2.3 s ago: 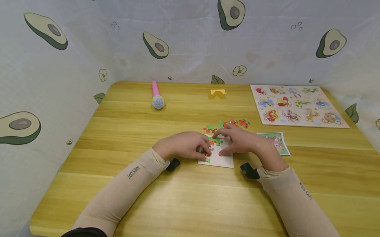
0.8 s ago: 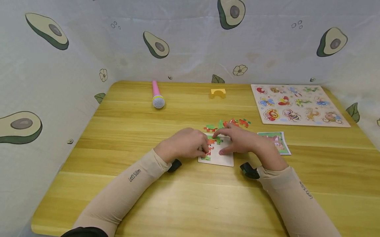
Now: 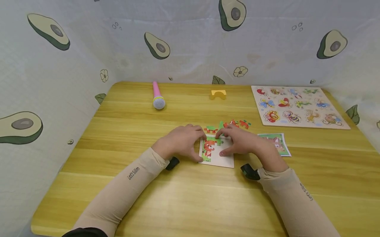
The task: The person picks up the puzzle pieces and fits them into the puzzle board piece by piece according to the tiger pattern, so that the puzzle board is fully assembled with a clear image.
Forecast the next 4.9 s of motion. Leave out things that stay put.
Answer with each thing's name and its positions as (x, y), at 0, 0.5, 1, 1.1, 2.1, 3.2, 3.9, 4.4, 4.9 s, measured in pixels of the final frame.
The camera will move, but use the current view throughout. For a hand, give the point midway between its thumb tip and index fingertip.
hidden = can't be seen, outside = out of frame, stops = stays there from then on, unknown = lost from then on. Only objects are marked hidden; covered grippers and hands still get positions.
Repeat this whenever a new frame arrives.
right hand: (225, 147) (226, 146) (231, 141) (236, 137) (242, 125) (242, 128) (241, 131) (241, 130) (238, 132)

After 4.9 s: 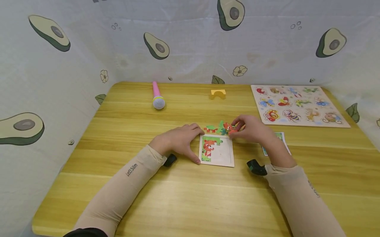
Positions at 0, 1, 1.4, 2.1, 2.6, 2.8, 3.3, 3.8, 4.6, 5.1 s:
orange tiger face puzzle piece: (232, 129) (220, 144) (217, 146) (216, 149) stops
right hand: (237, 131) (226, 147) (224, 150) (224, 151) (225, 150) (224, 150) (224, 149) (224, 150) (224, 150) (238, 138)

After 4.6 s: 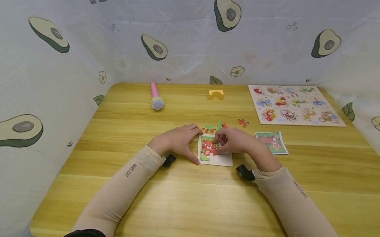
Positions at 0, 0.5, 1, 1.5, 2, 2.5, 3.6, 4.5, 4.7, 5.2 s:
green and teal corner puzzle piece: hidden (221, 131) (221, 131) (221, 131) (227, 131) (229, 132) (233, 134) (234, 136) stops
right hand: (223, 149) (235, 137) (243, 132) (234, 133) (238, 134) (238, 137) (238, 136) (239, 138) stops

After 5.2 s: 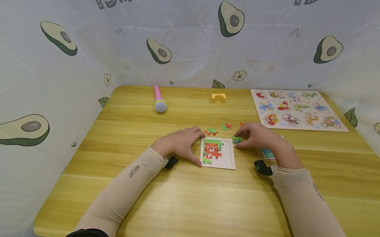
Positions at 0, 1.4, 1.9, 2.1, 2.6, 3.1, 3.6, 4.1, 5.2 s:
green and teal corner puzzle piece: (237, 140) (225, 144) stops
right hand: (243, 142) (231, 147) (231, 146) (230, 146) (230, 147) (230, 146) (231, 146) (231, 146) (253, 130)

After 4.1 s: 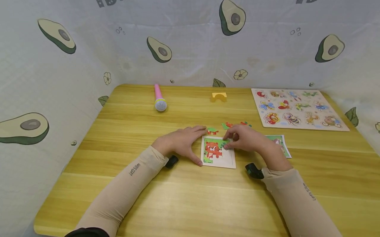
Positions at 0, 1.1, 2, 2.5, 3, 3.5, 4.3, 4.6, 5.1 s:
orange and green edge puzzle piece: (212, 131) (210, 129) (204, 130) (198, 133) (196, 133) (212, 151) (216, 158) stops
left hand: (213, 147) (213, 149) (211, 133) (205, 133) (201, 136) (218, 154) (222, 160) stops
right hand: (231, 145) (254, 129) (233, 149) stops

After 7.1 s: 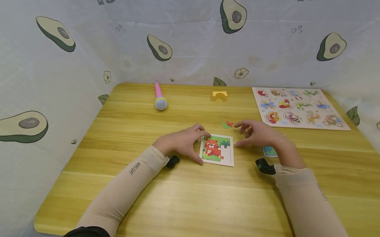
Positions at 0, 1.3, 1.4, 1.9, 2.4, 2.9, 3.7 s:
orange and teal puzzle piece: (246, 124) (244, 126) (244, 126) (243, 127) (242, 127) (239, 129) (227, 145)
right hand: (242, 136) (253, 127) (252, 127) (252, 127) (251, 127) (249, 130) (235, 147)

